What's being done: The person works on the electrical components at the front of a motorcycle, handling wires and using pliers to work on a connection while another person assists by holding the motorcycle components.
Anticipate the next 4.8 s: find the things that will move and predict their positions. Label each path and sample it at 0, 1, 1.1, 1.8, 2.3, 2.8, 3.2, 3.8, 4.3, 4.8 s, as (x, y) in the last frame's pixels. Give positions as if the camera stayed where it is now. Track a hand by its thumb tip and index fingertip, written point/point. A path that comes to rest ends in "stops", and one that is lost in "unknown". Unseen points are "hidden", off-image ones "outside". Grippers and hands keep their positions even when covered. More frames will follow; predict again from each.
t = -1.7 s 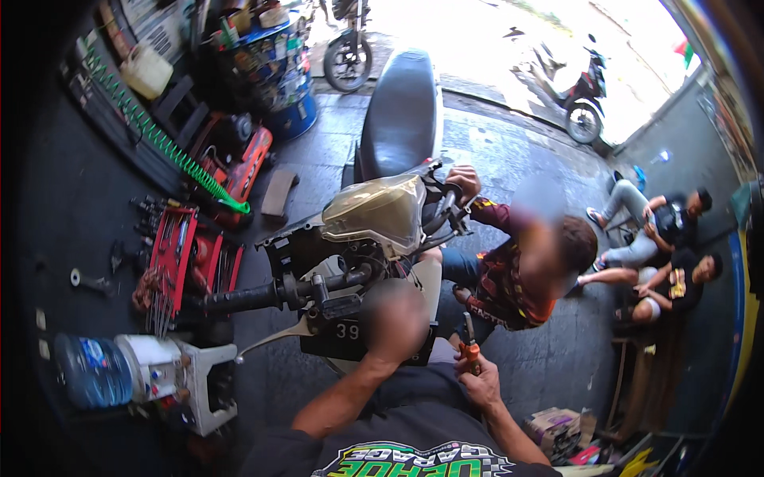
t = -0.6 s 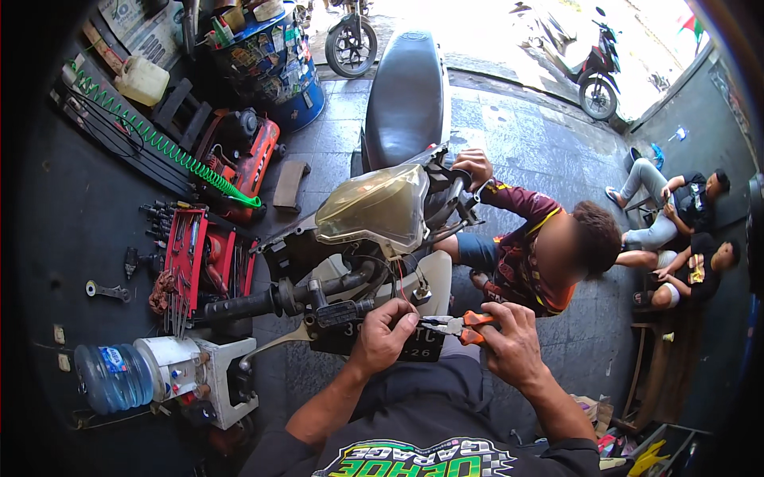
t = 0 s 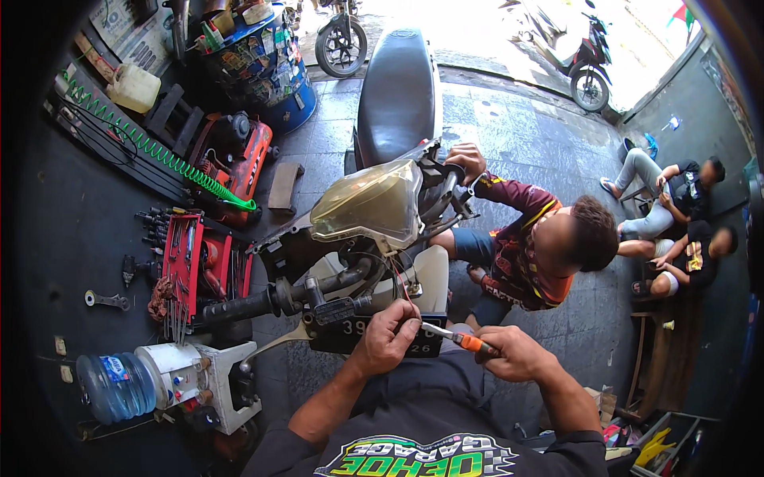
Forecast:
orange-handled pliers: (466, 341) (462, 332) (461, 333) (463, 337) (463, 333) (463, 334) (464, 344) (471, 318) (472, 316) (467, 300)
left hand: (416, 321)/(417, 323) (413, 315)/(417, 320) (413, 316)/(418, 321) (414, 321)/(415, 320) (414, 323)/(412, 317) (415, 321)/(413, 316) (417, 319)/(420, 316) (419, 323)/(411, 321) (412, 325)/(410, 320) (407, 329)/(400, 319)
right hand: (490, 359)/(477, 353) (485, 355)/(478, 337) (483, 353)/(479, 337) (483, 359)/(471, 356) (482, 355)/(473, 351) (486, 356)/(474, 350) (481, 370)/(468, 360) (468, 353)/(459, 344) (467, 353)/(460, 344) (460, 327)/(455, 318)

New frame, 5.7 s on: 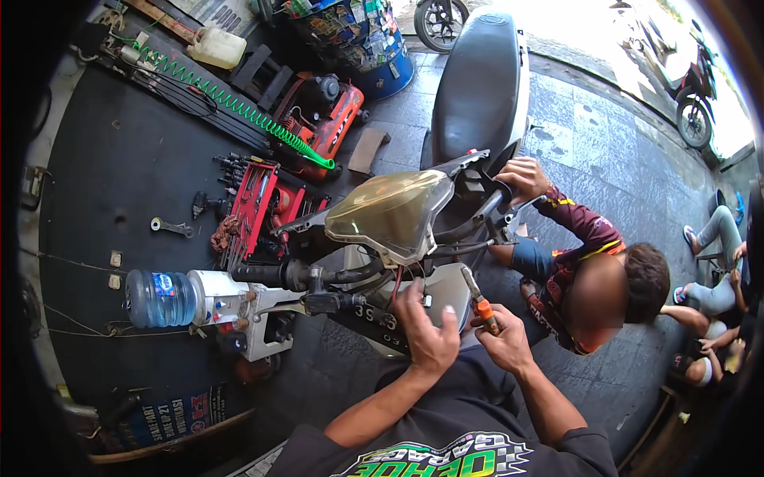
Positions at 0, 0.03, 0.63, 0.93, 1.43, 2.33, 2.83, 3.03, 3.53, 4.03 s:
orange-handled pliers: (482, 305) (482, 306) (473, 301) (455, 299) (450, 294) (455, 296) (466, 300) (462, 302) (452, 295) (448, 293)
thin headlight wires with bulb socket: (407, 285) (407, 285) (414, 288) (413, 287) (413, 282) (421, 287) (423, 289) (422, 289) (417, 288) (412, 287)
left hand: (448, 308)/(423, 282) (443, 306)/(417, 282) (418, 304)/(394, 290) (412, 282)/(400, 273) (391, 275)/(399, 269) (404, 269)/(416, 270) (408, 273)/(415, 270) (407, 278)/(413, 274) (409, 281)/(409, 274) (413, 284)/(412, 280)
right hand: (483, 332)/(477, 321) (483, 333)/(477, 322) (464, 323)/(466, 314) (449, 319)/(452, 307) (453, 316)/(455, 306) (461, 319)/(464, 310) (471, 323)/(473, 314) (469, 327)/(471, 315) (460, 318)/(466, 310) (454, 313)/(466, 314)

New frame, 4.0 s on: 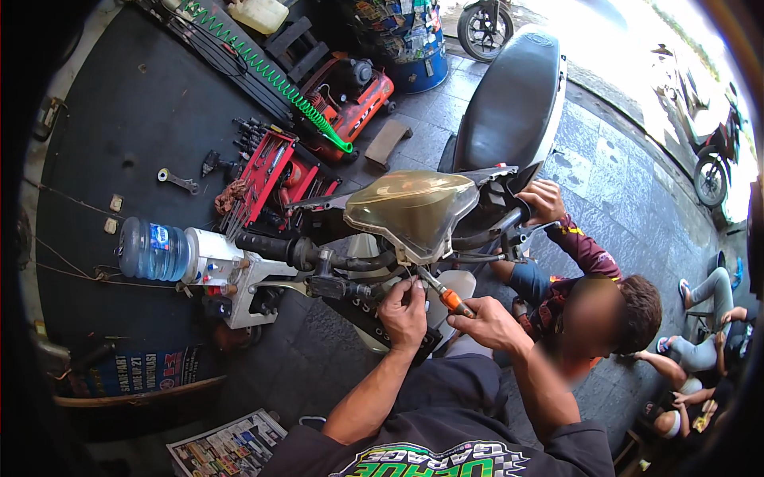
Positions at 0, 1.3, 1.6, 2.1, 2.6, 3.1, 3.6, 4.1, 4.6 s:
orange-handled pliers: (449, 298) (449, 294) (461, 302) (461, 312) (451, 309) (450, 310) (445, 306) (444, 302) (443, 298)
right hand: (452, 319)/(462, 322) (454, 314)/(470, 312) (460, 321)/(473, 328) (461, 332)/(474, 338) (452, 329)/(464, 334) (452, 330)/(462, 335) (445, 326)/(458, 331) (445, 320)/(453, 323) (445, 316)/(451, 317)

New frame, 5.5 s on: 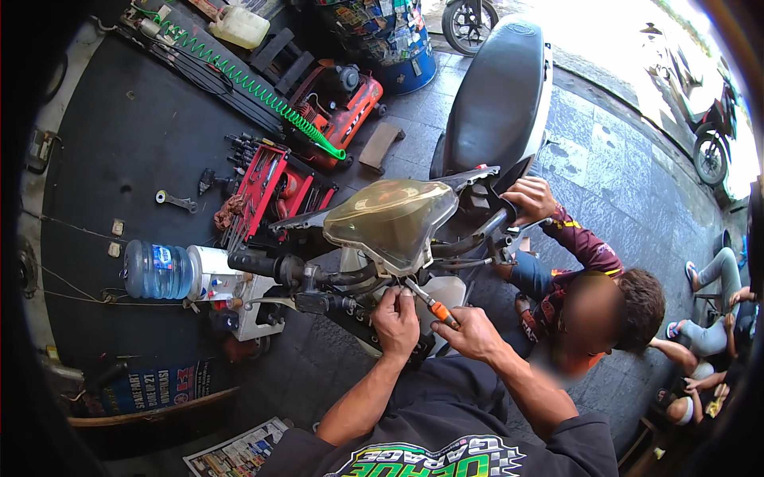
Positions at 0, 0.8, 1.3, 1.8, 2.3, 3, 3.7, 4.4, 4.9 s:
orange-handled pliers: (437, 309) (441, 313) (436, 311) (434, 310) (435, 312) (437, 309) (439, 306) (450, 315) (421, 323)
right hand: (436, 326)/(452, 327) (442, 332)/(458, 335) (437, 332)/(454, 334) (435, 331)/(454, 333) (435, 331)/(450, 332) (438, 328)/(449, 333) (440, 325)/(453, 327) (454, 335)/(446, 336) (442, 335)/(417, 340)

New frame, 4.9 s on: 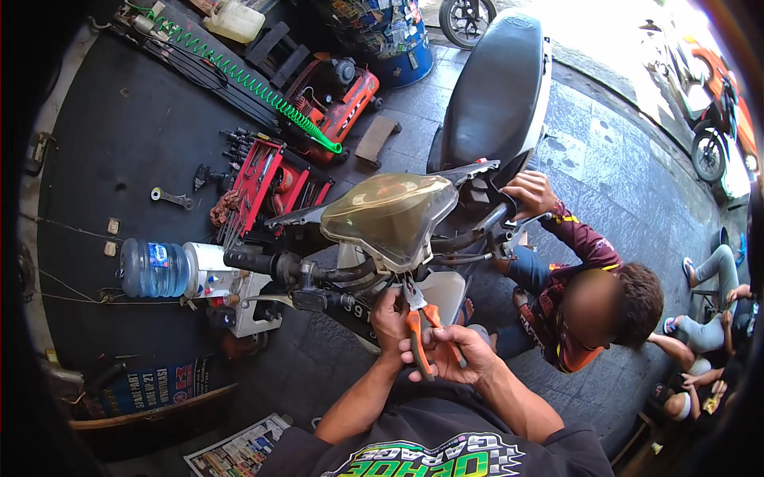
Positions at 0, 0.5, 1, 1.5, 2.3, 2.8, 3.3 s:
orange-handled pliers: (421, 318) (419, 316) (417, 315) (437, 341) (475, 352) (472, 352) (473, 343)
left hand: (412, 296)/(408, 300) (419, 302)/(405, 302) (420, 303)/(405, 301) (408, 290)/(403, 294) (398, 280)/(388, 278) (393, 277)/(395, 283) (401, 284)/(398, 281)
right hand: (442, 331)/(417, 336) (434, 328)/(409, 332) (428, 328)/(409, 331) (455, 356)/(431, 359) (481, 369)/(468, 369) (476, 369)/(465, 371) (478, 364)/(468, 365)

